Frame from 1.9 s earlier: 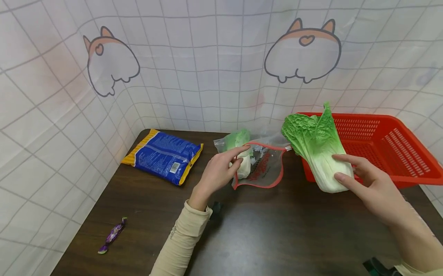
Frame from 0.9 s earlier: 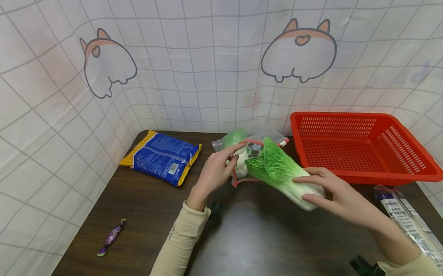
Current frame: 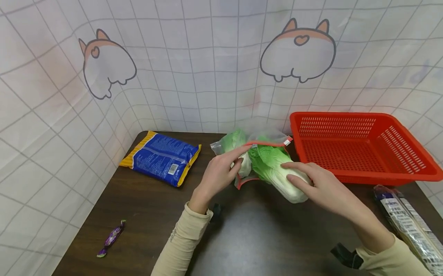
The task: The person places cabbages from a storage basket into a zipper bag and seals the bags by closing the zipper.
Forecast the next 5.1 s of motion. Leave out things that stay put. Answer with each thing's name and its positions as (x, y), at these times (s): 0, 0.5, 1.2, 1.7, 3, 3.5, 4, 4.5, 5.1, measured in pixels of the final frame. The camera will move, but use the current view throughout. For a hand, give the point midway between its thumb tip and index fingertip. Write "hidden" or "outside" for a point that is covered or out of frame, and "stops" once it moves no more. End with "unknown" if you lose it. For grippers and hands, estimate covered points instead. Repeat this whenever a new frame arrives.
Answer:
large green and white napa cabbage: (277, 170) (274, 161) (275, 159) (272, 159) (261, 145) (252, 153) (255, 147) (252, 146) (255, 155)
clear Toy Story bag with red zipper: (249, 152) (250, 151) (251, 151) (250, 152) (243, 148) (231, 151) (237, 148) (230, 147) (230, 152)
smaller green and white napa cabbage: (237, 152) (237, 152) (237, 152) (237, 152) (230, 152) (213, 160) (223, 154) (219, 154) (219, 162)
left hand: (244, 152) (246, 152) (247, 153) (247, 153) (249, 156) (242, 149) (246, 155) (239, 145) (237, 144)
right hand: (279, 173) (275, 169) (275, 167) (273, 162) (262, 160) (259, 159) (254, 158) (262, 154) (265, 138)

